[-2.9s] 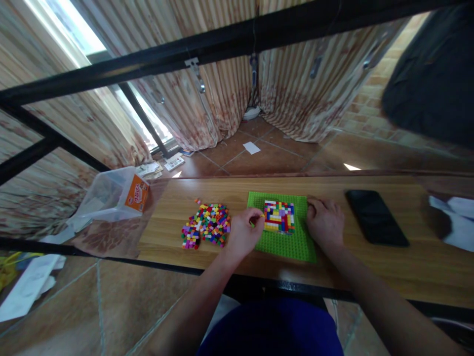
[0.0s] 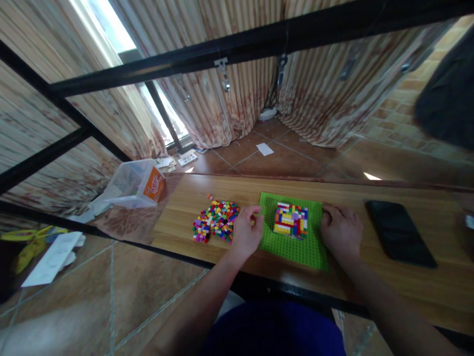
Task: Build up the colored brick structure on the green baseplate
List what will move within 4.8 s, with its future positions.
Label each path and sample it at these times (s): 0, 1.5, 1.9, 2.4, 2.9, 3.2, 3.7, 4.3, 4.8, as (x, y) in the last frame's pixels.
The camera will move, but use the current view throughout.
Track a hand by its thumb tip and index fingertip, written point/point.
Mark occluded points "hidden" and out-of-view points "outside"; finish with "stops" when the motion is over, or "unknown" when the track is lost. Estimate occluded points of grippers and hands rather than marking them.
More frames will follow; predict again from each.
small lilac brick: hidden (249, 223) hidden hidden hidden hidden (267, 218) (277, 214) (277, 211)
left hand: (259, 216)/(262, 212) (249, 224)/(253, 228) (245, 224)/(248, 229) (245, 221)/(246, 225) (245, 221)/(245, 223) (244, 220)/(244, 221) (266, 216)/(266, 224) (277, 214)/(273, 224) (278, 210)/(274, 222)

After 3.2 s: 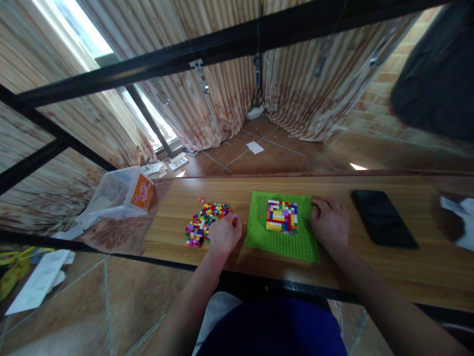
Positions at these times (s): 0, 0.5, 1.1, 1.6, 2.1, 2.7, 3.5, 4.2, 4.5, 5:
small lilac brick: hidden (258, 217) (268, 212) (268, 209) (267, 210) (270, 210) (271, 209) (272, 208) hidden hidden
left hand: (236, 220)/(237, 222) (257, 215)/(258, 223) (268, 212)/(264, 223) (269, 207)/(266, 220) (263, 210)/(266, 212) (269, 211)/(270, 213) (269, 208)/(269, 205) (272, 208)/(270, 205) (248, 206)/(250, 205) (207, 266)/(208, 254)

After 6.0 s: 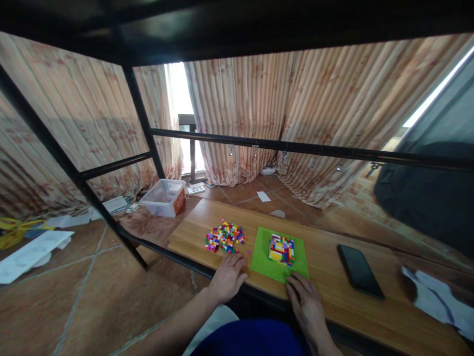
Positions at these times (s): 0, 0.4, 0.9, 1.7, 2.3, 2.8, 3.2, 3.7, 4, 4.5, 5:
small magenta brick: (249, 253) (249, 253) (265, 252) (294, 249) (291, 246) (288, 247) (289, 247) (290, 249) stops
left hand: (245, 275)/(248, 262) (234, 254)/(238, 250) (212, 234)/(212, 231) stops
right hand: (289, 286)/(286, 280) (258, 265)/(255, 263) (249, 252)/(244, 255) (296, 249)/(294, 247) (295, 248)/(292, 248) (291, 248)/(290, 248) (291, 249)/(289, 249) (290, 249)/(293, 252) stops

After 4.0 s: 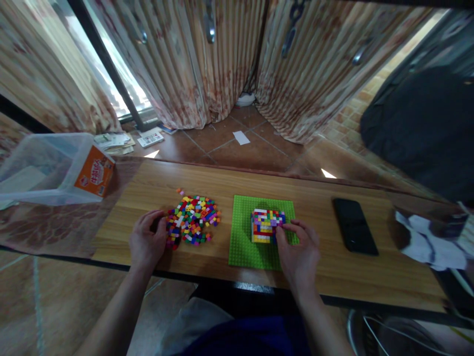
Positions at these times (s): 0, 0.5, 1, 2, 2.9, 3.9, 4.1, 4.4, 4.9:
right hand: (280, 227)/(282, 228) (284, 226)/(286, 228) (284, 226)/(285, 227) (284, 229)/(280, 225) (283, 229)/(281, 229) (280, 224)/(284, 224) (279, 224)/(284, 223) (278, 225)/(283, 223) (239, 249)/(236, 246)

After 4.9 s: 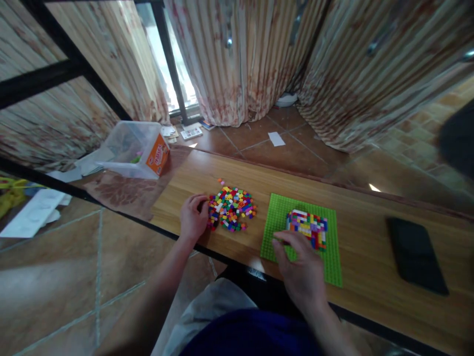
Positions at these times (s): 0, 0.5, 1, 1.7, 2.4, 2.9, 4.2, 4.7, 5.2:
small pink brick: (244, 227) (242, 226) (325, 234) (323, 226) (328, 227) (327, 227) hidden hidden hidden
small peach brick: hidden hidden hidden hidden hidden hidden hidden (241, 226) (272, 236)
right hand: (278, 240)/(274, 237) (246, 229)/(244, 230) (327, 240)/(324, 238) (325, 232)/(320, 228) (327, 229)/(328, 226) (326, 229)/(325, 225) (286, 239)/(282, 234) (244, 226)/(237, 223) (273, 241)/(267, 238)

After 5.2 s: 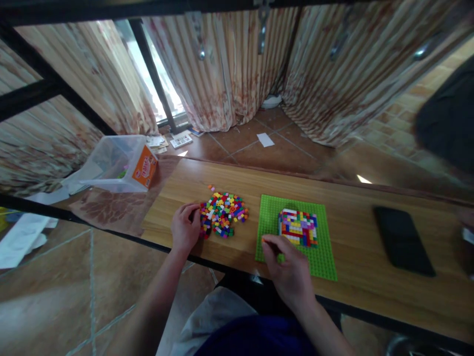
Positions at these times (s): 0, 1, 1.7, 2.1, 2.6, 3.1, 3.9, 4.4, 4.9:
small peach brick: (264, 239) (317, 227) (319, 226) (317, 226) hidden hidden hidden hidden hidden
left hand: (199, 209)/(202, 208) (200, 209)/(201, 207) (200, 209)/(201, 207) (200, 208)/(202, 207) (199, 209)/(201, 208) (208, 188)/(211, 180) (226, 204)/(232, 206) (199, 211)/(199, 205) (200, 205)/(203, 200)
right hand: (266, 245)/(260, 242) (318, 229)/(317, 227) (320, 226)/(319, 223) (318, 225)/(318, 223) (320, 227)/(319, 224) (248, 214)/(239, 203) (243, 224)/(234, 212) (233, 218)/(230, 218) (270, 248)/(271, 247)

